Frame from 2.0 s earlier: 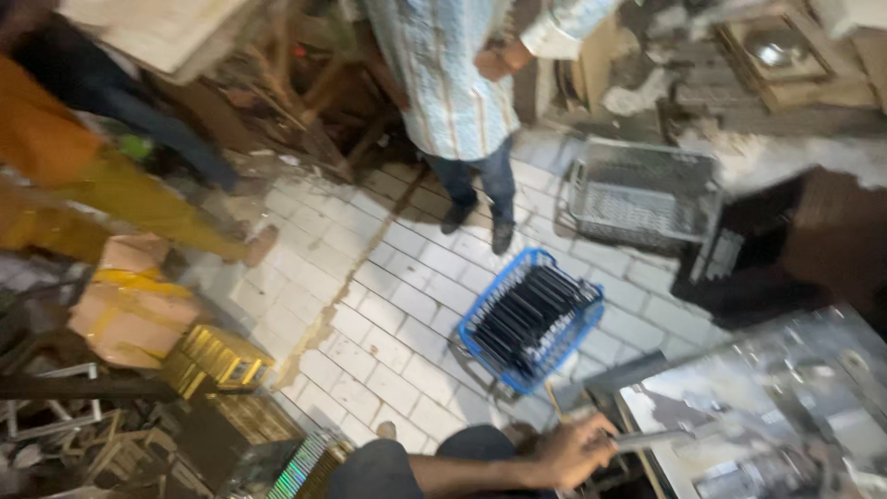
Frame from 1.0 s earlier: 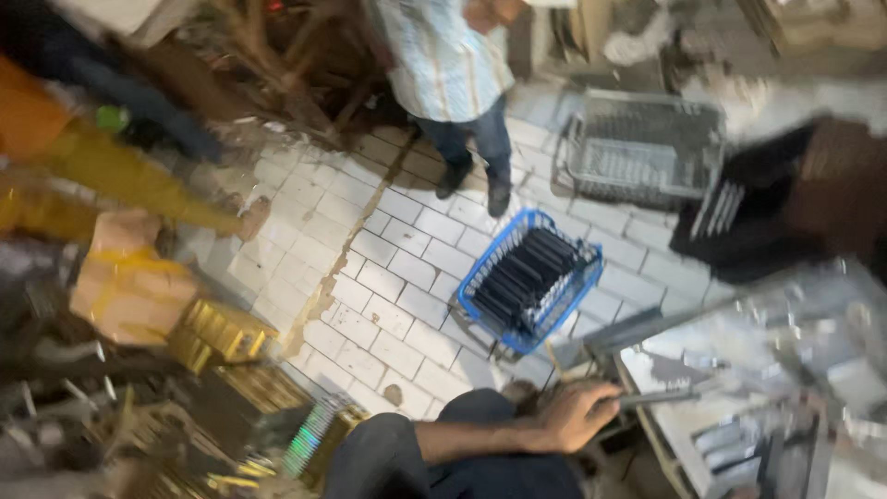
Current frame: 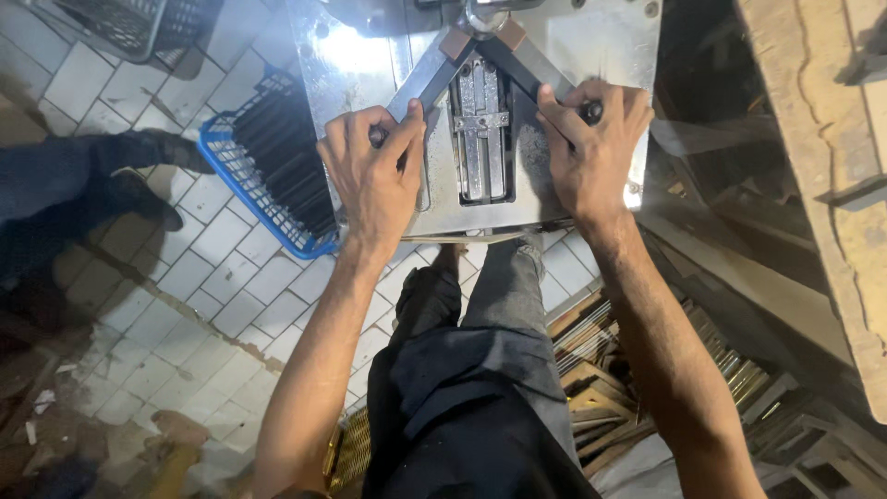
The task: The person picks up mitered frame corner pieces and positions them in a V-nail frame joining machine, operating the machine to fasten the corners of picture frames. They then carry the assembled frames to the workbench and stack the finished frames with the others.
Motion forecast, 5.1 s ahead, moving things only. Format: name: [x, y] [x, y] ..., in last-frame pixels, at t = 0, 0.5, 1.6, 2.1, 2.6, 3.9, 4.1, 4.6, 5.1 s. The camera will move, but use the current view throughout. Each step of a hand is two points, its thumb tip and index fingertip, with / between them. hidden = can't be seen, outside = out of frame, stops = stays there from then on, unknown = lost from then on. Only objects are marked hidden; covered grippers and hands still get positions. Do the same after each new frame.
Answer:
black mitered molding strip: [516, 69] [519, 80] hidden hidden hidden [513, 84] [510, 81] [513, 88] [512, 76]
left hand: [423, 132]/[423, 109] [429, 134]/[424, 105] [432, 105]/[442, 65] unknown

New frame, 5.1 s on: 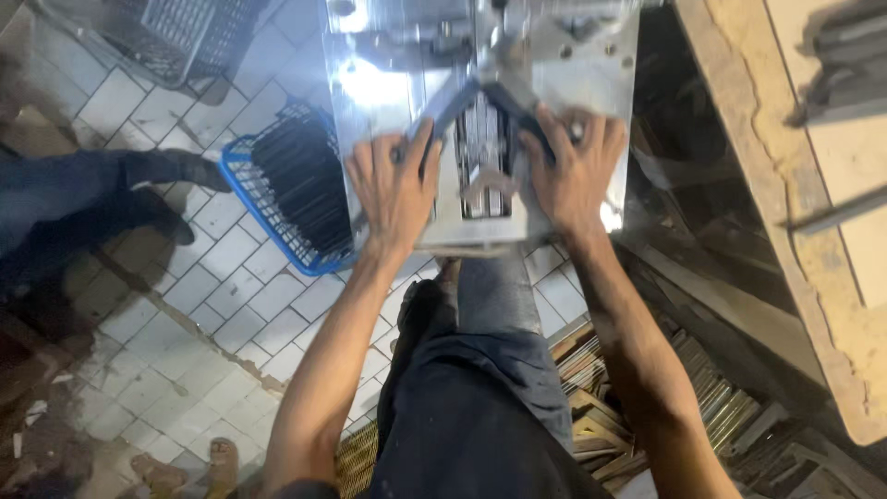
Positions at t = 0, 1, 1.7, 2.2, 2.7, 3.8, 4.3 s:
black picture frame assembly: [452, 108] [480, 235] [474, 251] [461, 292] [462, 257] [457, 247] [410, 268]
black mitered molding strip: [513, 108] [535, 249] [525, 263] [516, 296] [510, 272] hidden hidden
left hand: [437, 151]/[430, 126] [469, 248]/[485, 225] [460, 271]/[463, 240] [448, 316]/[444, 297] [449, 280]/[437, 233] [432, 279]/[413, 254] [400, 295]/[378, 274]
right hand: [528, 139]/[541, 111] [567, 270]/[586, 259] [563, 277]/[573, 272] [553, 298]/[565, 300] [543, 292]/[564, 280] [511, 176]/[523, 141] [511, 150]/[506, 131]

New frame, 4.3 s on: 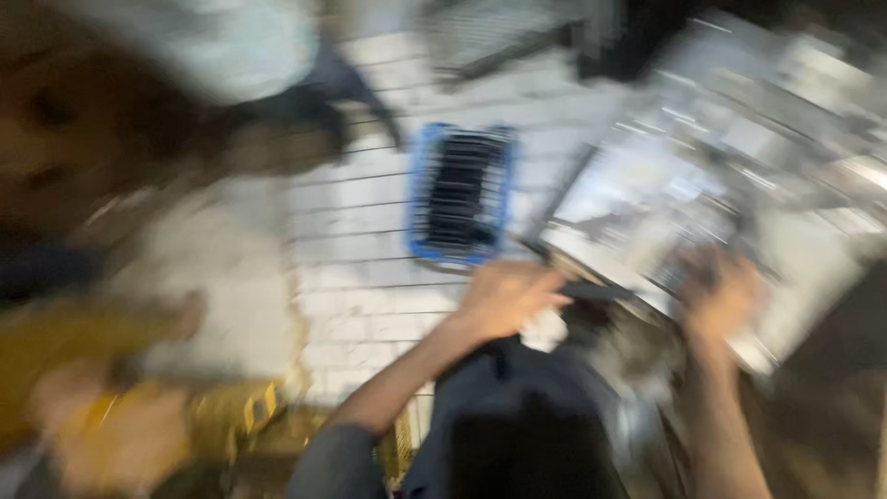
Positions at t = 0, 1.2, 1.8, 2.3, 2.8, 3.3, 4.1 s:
black picture frame assembly: [589, 291] [587, 304] [561, 316] [525, 323] [540, 355] [605, 309] [644, 248]
black L-shaped frame corner: outside outside outside outside outside outside [743, 293]
brown V-shaped pressure pad: hidden [739, 202] [750, 198] [758, 200] [765, 203] [774, 206] [774, 206]
left hand: [566, 305]/[560, 279] [567, 312]/[568, 283] [543, 324]/[546, 299] [519, 335]/[516, 312] [541, 365]/[539, 337] [586, 321]/[604, 294] [672, 231]/[679, 209]
right hand: [692, 271]/[698, 255] [741, 208]/[772, 201] [751, 199]/[779, 188] [767, 197]/[783, 176] outside outside [735, 287]/[746, 274]

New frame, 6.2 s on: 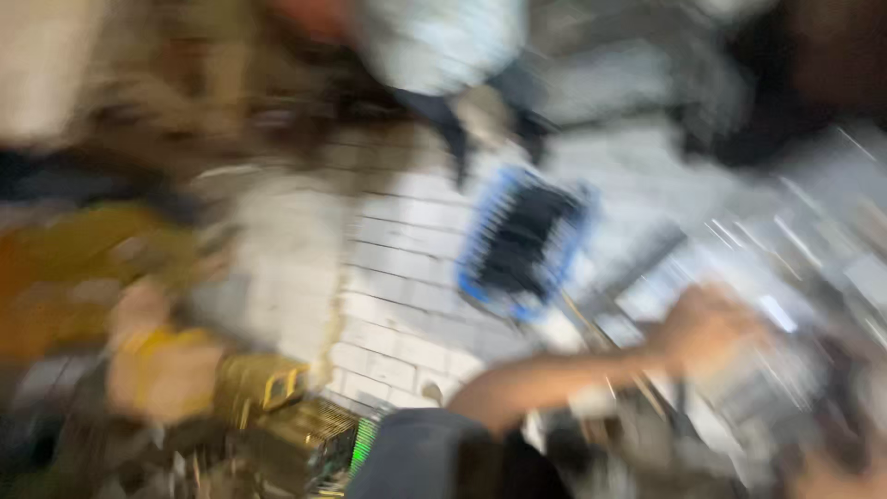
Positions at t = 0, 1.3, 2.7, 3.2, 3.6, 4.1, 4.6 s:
black picture frame assembly: hidden [746, 411] [725, 438] [733, 434] [755, 410] [751, 411] [746, 412]
left hand: [762, 340]/[778, 331] [740, 362]/[747, 342] [760, 338]/[778, 298] [682, 399]/[690, 370] [750, 346]/[762, 341] [760, 358]/[773, 343] [757, 359]/[767, 345]
right hand: [806, 430]/[845, 404] [814, 443]/[837, 434] [716, 406]/[730, 371] [786, 479]/outside [822, 476]/[845, 464] [807, 450]/[834, 438] [804, 452]/[834, 442]

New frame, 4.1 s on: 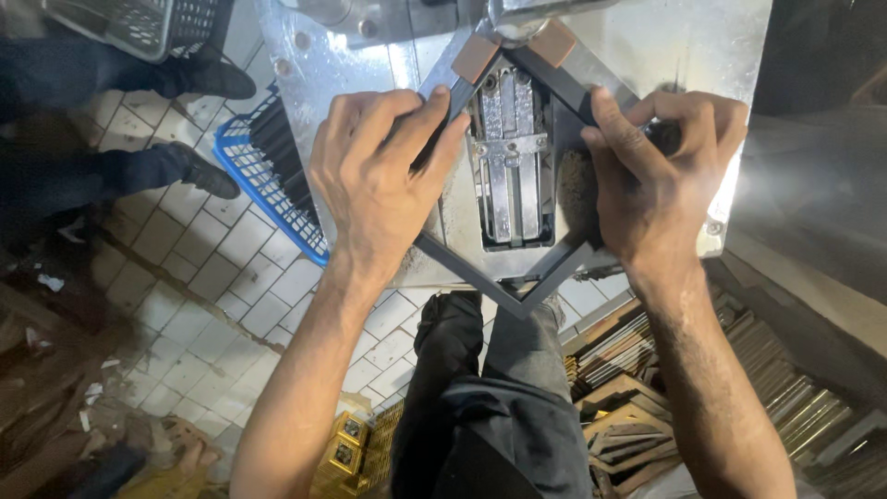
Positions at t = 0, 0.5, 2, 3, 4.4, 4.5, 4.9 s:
black picture frame assembly: [513, 173] [513, 175] [538, 262] outside hidden outside hidden
left hand: [460, 118]/[443, 95] [461, 121]/[444, 102] [495, 216]/[462, 200] outside unknown
right hand: [593, 136]/[592, 108] [594, 139]/[601, 105] [587, 263]/[592, 236] outside outside outside outside

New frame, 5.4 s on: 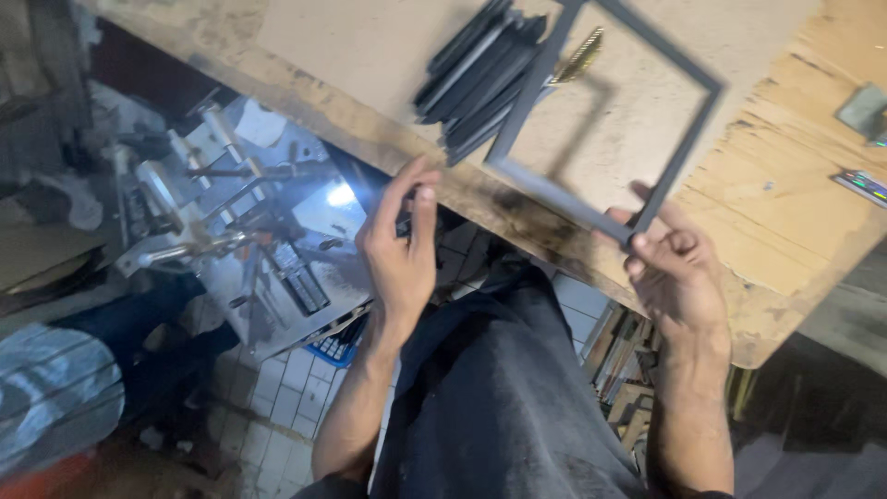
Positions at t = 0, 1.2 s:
black picture frame assembly: [604, 114] [656, 110]
left hand: [436, 194]/[430, 163] [512, 239]/[511, 226]
right hand: [638, 240]/[636, 190] [542, 240]/[524, 214]

